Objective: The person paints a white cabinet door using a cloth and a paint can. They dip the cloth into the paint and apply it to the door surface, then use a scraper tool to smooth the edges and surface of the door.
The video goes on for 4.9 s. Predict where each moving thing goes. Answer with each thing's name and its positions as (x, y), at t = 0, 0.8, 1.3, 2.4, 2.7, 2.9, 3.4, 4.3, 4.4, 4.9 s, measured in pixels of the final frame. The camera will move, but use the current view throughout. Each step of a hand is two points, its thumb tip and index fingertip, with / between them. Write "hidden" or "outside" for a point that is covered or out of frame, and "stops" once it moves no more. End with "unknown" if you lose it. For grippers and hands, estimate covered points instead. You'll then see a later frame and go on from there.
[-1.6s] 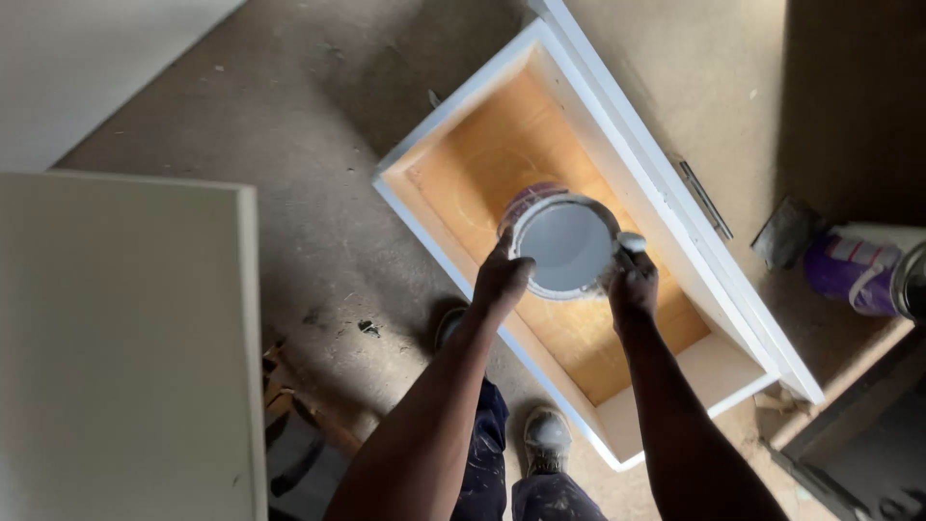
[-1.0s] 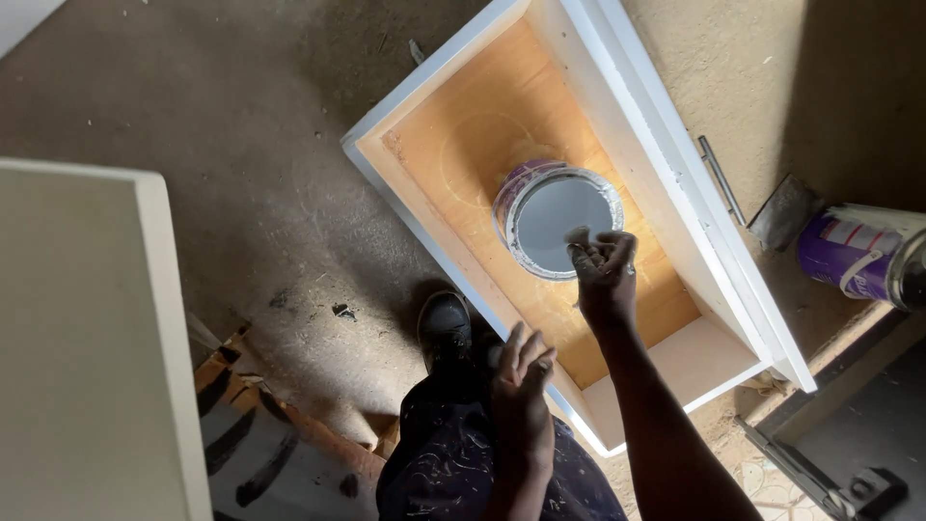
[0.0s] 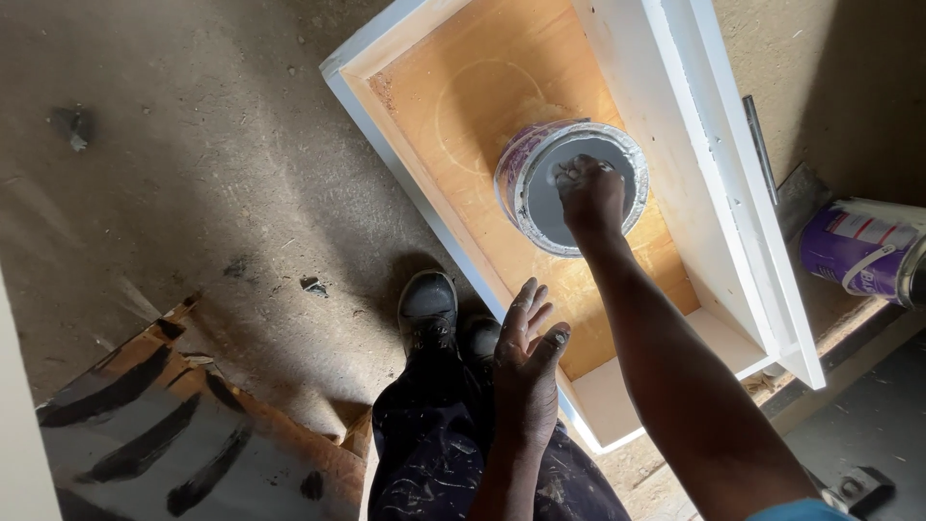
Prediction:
paint-soaked wad of cloth: (569, 175) (570, 160) (575, 217) (558, 225) (564, 217) (563, 217) (553, 221) (553, 213) (547, 215) (548, 361)
left hand: (561, 332)/(538, 281) (545, 321)/(527, 279) (533, 317)/(518, 278) (538, 323)/(524, 285) (534, 321)/(521, 285) (533, 321)/(521, 286) (534, 323)/(521, 291) (533, 326)/(527, 305) (527, 326)/(526, 306) outside
right hand: (557, 174)/(561, 181) (569, 171)/(567, 175) (576, 218)/(575, 208) (560, 209)/(552, 217) (563, 200)/(567, 210) (567, 197)/(564, 209) (553, 200)/(555, 212) (558, 205)/(559, 210) (553, 204)/(543, 209) (574, 361)/(532, 318)

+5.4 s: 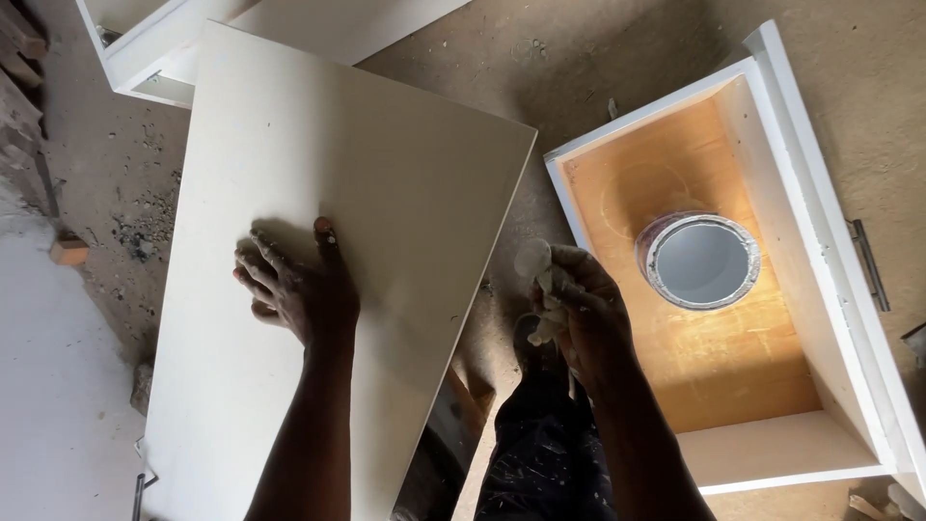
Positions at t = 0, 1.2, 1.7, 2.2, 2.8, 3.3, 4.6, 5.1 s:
paint-soaked wad of cloth: (540, 278) (502, 279) (557, 146) (489, 315) (551, 184) (446, 419) (428, 455) (590, 419)
left hand: (325, 218)/(256, 236) (277, 241)/(213, 255) (280, 241)/(218, 249) (277, 242)/(217, 255) (283, 237)/(217, 251) (293, 248)/(220, 253) (319, 371)/(305, 348) (444, 474)/(443, 450)
right hand: (551, 273)/(548, 253) (520, 285)/(508, 278) (570, 155)/(564, 160) (495, 315)/(499, 325) (552, 184)/(554, 184) (438, 420)/(447, 413) (421, 466)/(419, 455) (586, 422)/(586, 406)

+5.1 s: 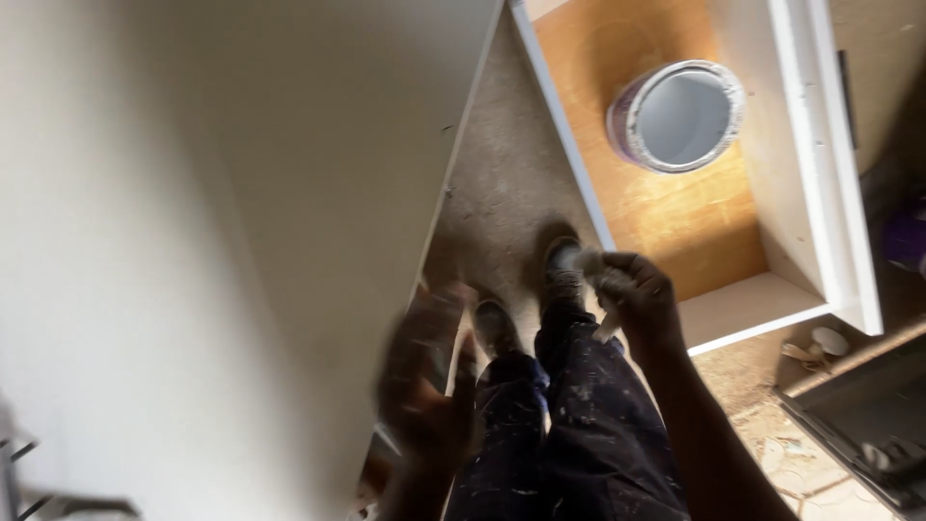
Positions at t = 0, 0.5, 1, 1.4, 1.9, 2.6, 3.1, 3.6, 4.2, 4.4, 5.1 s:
open purple paint can: (676, 117) (676, 117) (676, 117) (676, 117) (682, 106) (688, 120) (629, 349) (559, 358) (563, 341) stops
paint-soaked wad of cloth: (598, 276) (600, 151) (602, 151) (604, 163) (609, 148) (749, 137) (727, 414) (572, 375) (562, 344) (566, 327) (570, 317)
left hand: (462, 327)/(456, 300) (617, 253)/(615, 253) (615, 258)/(616, 260) (606, 264)/(612, 265) (610, 272)/(617, 272) (616, 318)/(623, 312) (532, 458)/(549, 438) (516, 437)/(532, 426) (545, 424)/(554, 419) stops
right hand: (594, 280)/(591, 265) (607, 158)/(605, 153) (611, 160)/(602, 158) (608, 167)/(602, 163) (612, 154)/(613, 160) (758, 118)/(752, 135) (728, 409)/(717, 403) (573, 378)/(570, 375) (558, 345)/(556, 341) (561, 328)/(563, 323) (565, 321)/(567, 317)

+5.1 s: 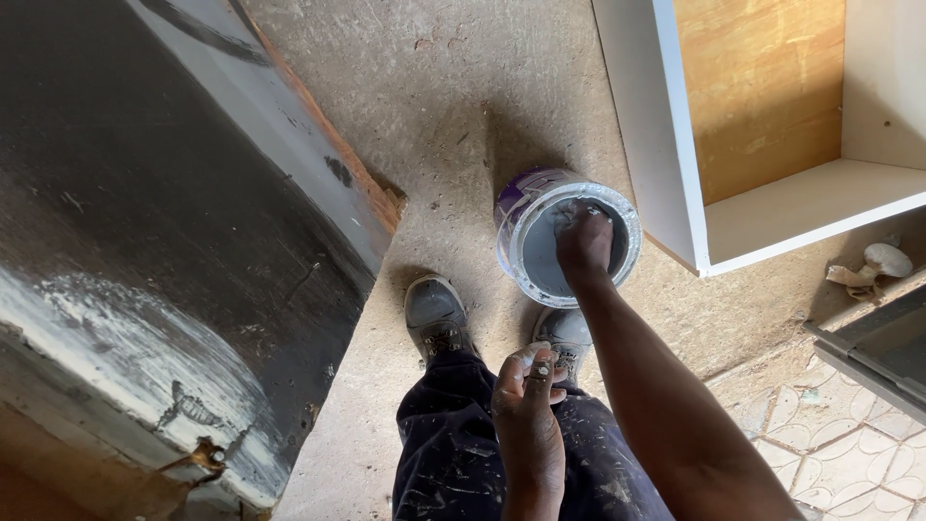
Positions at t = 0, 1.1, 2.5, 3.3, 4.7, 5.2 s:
paint-soaked wad of cloth: (570, 213) (558, 215) (554, 267) (578, 298) hidden hidden
left hand: (541, 354)/(552, 349) (540, 358)/(550, 350) (543, 358)/(551, 351) (529, 381)/(541, 376) unknown
right hand: (564, 216)/(564, 215) (557, 220)/(559, 216) (553, 248)/(549, 257) (572, 267)/(565, 289) unknown

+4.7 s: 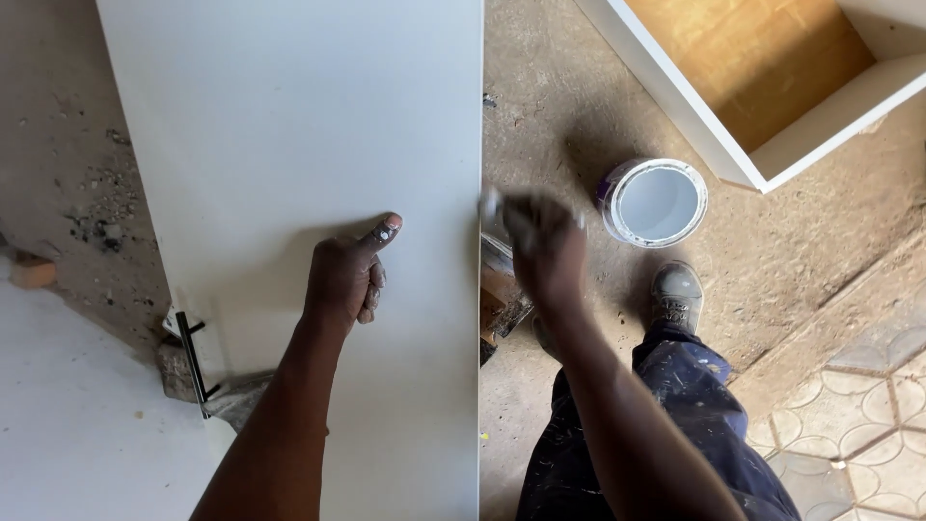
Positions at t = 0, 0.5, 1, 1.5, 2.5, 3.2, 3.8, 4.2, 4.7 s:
paint-soaked wad of cloth: (495, 213) (495, 236) outside (508, 286) outside (499, 198) (513, 358) (514, 385) (507, 369)
left hand: (401, 219)/(385, 281) (399, 216)/(383, 282) (398, 220)/(383, 284) (400, 217)/(382, 282) (396, 202)/(365, 274) (392, 228)/(381, 289) (380, 258)/(385, 299) (405, 313)/(384, 308) (435, 373)/(367, 355)
right hand: (509, 211)/(500, 216) (499, 225)/(494, 231) outside/(498, 5) (511, 289)/(506, 281) outside (502, 195)/(493, 187) (508, 352)/(498, 344) (514, 374)/(504, 375) (510, 365)/(503, 371)

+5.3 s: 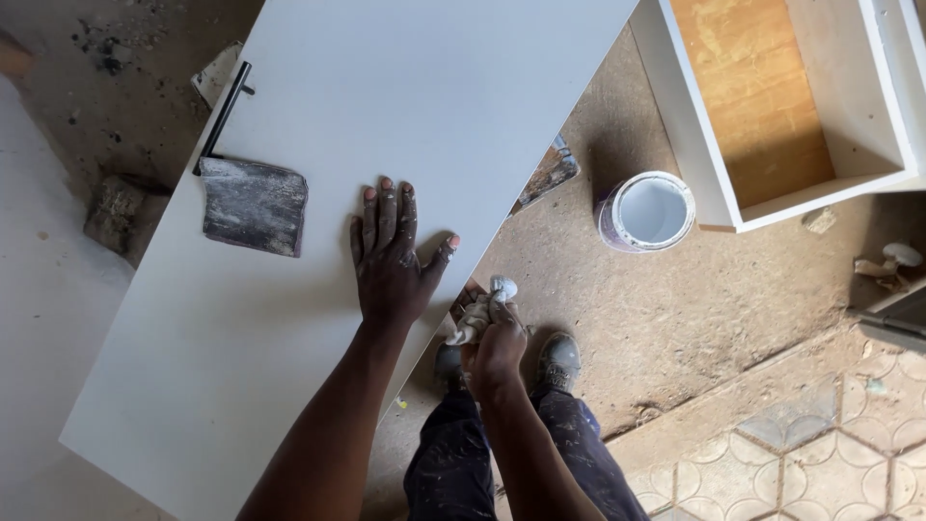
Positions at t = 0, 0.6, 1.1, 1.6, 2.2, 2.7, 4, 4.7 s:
paint-soaked wad of cloth: (489, 304) (493, 289) (483, 289) (540, 197) (571, 302) (659, 213) (641, 217) (639, 212)
left hand: (457, 242)/(409, 189) (451, 233)/(399, 171) (497, 182)/(396, 109) (500, 183)/(399, 109) (504, 222)/(467, 174) (620, 286)/(605, 264) (603, 266)/(590, 265) (595, 268)/(583, 265)
right hand: (499, 305)/(490, 301) (504, 282)/(498, 282) (484, 279)/(474, 284) (539, 204)/(528, 208) (578, 300)/(580, 297) (656, 210)/(652, 216) (648, 215)/(638, 211) (644, 206)/(640, 209)

